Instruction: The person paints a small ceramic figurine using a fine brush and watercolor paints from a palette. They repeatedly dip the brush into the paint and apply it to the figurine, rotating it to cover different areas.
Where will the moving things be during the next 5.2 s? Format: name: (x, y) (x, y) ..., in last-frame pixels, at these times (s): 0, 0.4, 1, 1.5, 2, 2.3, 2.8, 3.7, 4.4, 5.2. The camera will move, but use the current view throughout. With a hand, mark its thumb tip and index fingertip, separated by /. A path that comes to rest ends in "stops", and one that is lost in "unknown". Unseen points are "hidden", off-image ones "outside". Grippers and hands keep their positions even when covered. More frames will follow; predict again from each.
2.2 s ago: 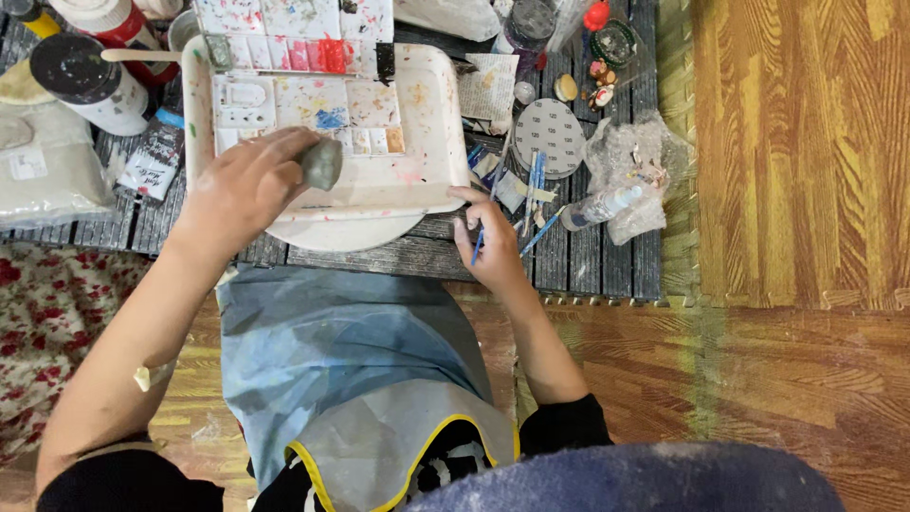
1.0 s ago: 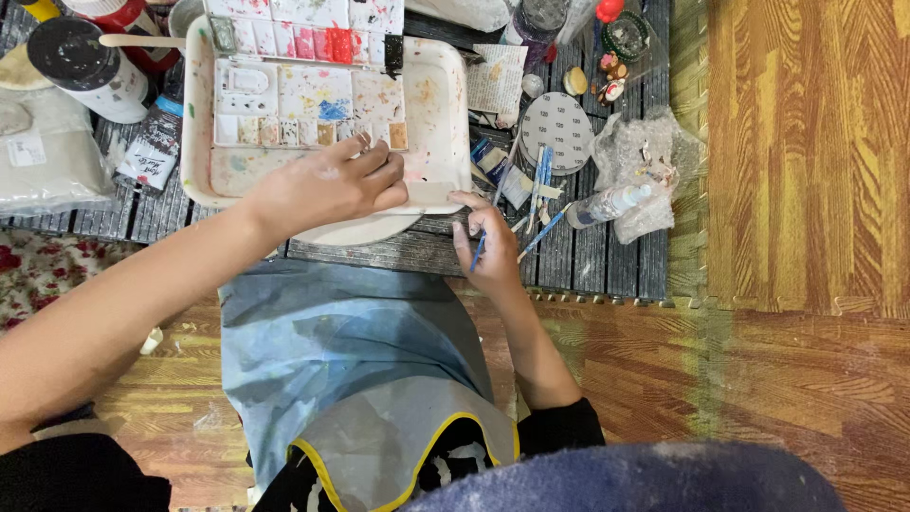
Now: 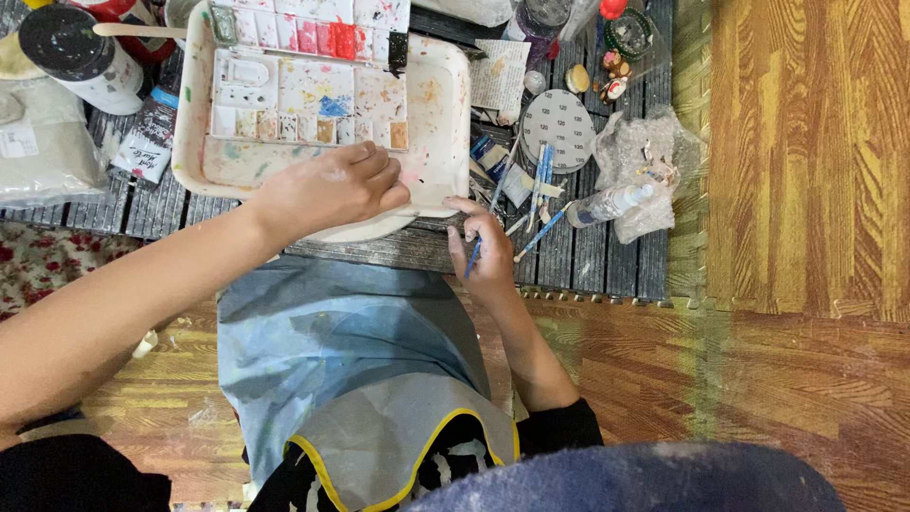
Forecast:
fine blue-handled paintbrush: (475, 253) (475, 255) (540, 231) (466, 225) (442, 234) (442, 247) (484, 210) (484, 208) (451, 224) (463, 198)
white folding watercolor palette: (310, 61) (311, 61) (313, 58) (315, 60) (310, 63) (305, 63) (298, 65) (297, 66) (286, 74) (284, 82)
round white turntable: (353, 228) (353, 228) (353, 228) (353, 228) (353, 228) (354, 224) (364, 224) (366, 224) (387, 219) (405, 214)
left hand: (374, 190)/(383, 182) (360, 174)/(396, 158) (309, 268)/(303, 257) (338, 247)/(316, 208) (337, 247)/(322, 212) (344, 250)/(332, 218) (352, 252)/(344, 227) (350, 251)/(343, 227) (377, 263)/(374, 231) (394, 269)/(394, 237)
right hand: (450, 227)/(469, 233) (451, 227)/(472, 235) (551, 241)/(538, 216) (472, 235)/(467, 228) (444, 244)/(440, 246) (450, 250)/(443, 249) (504, 208)/(489, 209) (493, 206)/(494, 196) (456, 223)/(457, 218) (468, 200)/(473, 194)

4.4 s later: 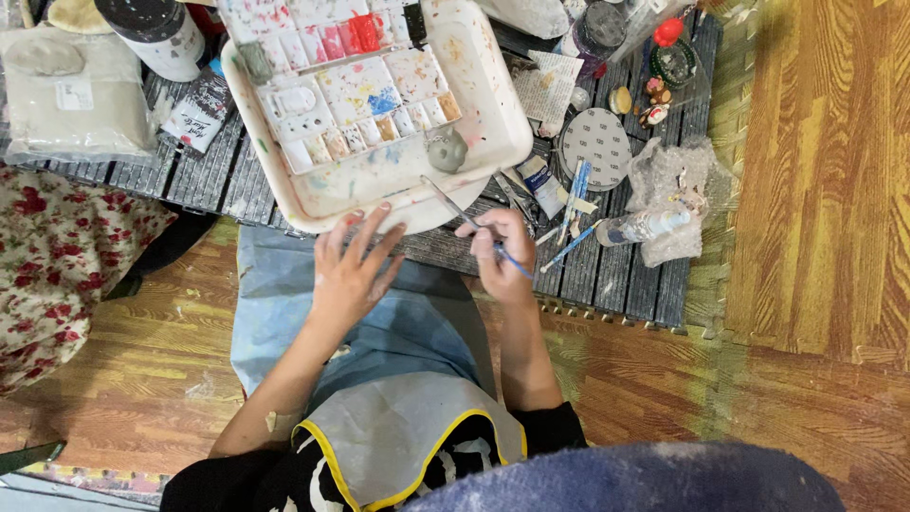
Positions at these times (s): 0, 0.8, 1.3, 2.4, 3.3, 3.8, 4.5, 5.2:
fine blue-handled paintbrush: (478, 228) (493, 203) (515, 204) (560, 233) (530, 243) (530, 242) (529, 236) (540, 195)
white folding watercolor palette: (338, 61) (334, 68) (335, 68) (358, 55) (377, 54) (372, 51) (351, 59) (337, 80)
round white turntable: (419, 215) (437, 212) (439, 211) (401, 216) (368, 211) (376, 208) (404, 216) (436, 213)
left hand: (398, 258)/(401, 226) (414, 265)/(419, 234) (412, 264)/(417, 233) (365, 257)/(367, 231) (373, 266)/(371, 254) (387, 243)/(398, 221) (366, 260)/(358, 255) (261, 165)/(257, 166)
right hand: (483, 227)/(484, 222) (498, 206)/(503, 201) (530, 198)/(521, 198) (575, 234)/(561, 227) (555, 242)/(528, 234) (552, 241)/(525, 235) (540, 236)/(534, 225) (569, 199)/(551, 192)

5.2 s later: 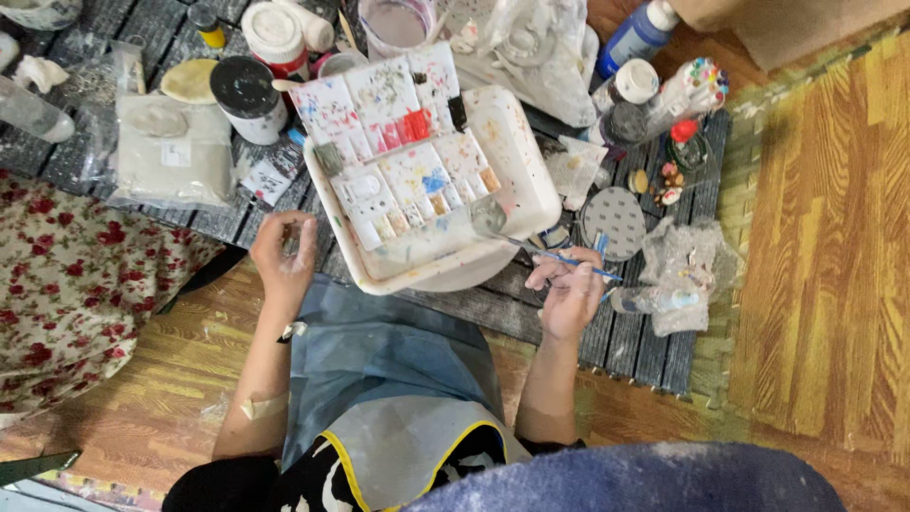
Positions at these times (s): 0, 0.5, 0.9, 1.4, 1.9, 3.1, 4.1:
fine blue-handled paintbrush: (559, 257) (563, 210) (507, 194) (438, 142) (402, 136) (389, 131) (406, 131)
left hand: (311, 213)/(308, 214) (324, 207)/(320, 206) (335, 223)/(327, 224) (321, 217)/(322, 214) (387, 233)/(317, 175) (379, 231)/(349, 188) (380, 232)/(348, 190)
right hand: (586, 264)/(570, 255) (582, 221)/(579, 215) (522, 199)/(525, 203) (447, 127)/(434, 138) (411, 125)/(407, 136) (407, 118)/(406, 122) (408, 135)/(419, 131)

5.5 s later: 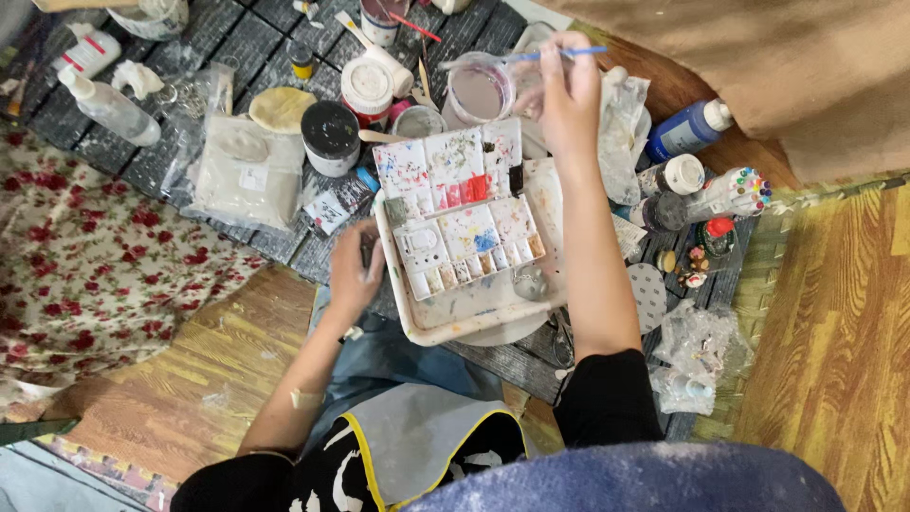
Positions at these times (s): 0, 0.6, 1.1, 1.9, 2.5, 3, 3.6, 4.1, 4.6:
fine blue-handled paintbrush: (526, 57) outside (407, 2) (405, 20) (405, 20) hidden hidden hidden hidden
left hand: (382, 234)/(376, 213) (391, 239)/(382, 221) (392, 245)/(382, 227) (389, 242)/(378, 227) (356, 228)/(353, 232) (310, 264)/(305, 265) (412, 348)/(419, 338) (432, 329)/(479, 325) (418, 340)/(435, 337)
right hand: (549, 39)/(542, 40) outside outside (459, 64)/(462, 48) (593, 291)/(591, 285) (561, 344)/(566, 346) (458, 360)/(448, 355) (450, 352)/(450, 353) (504, 353)/(499, 345)

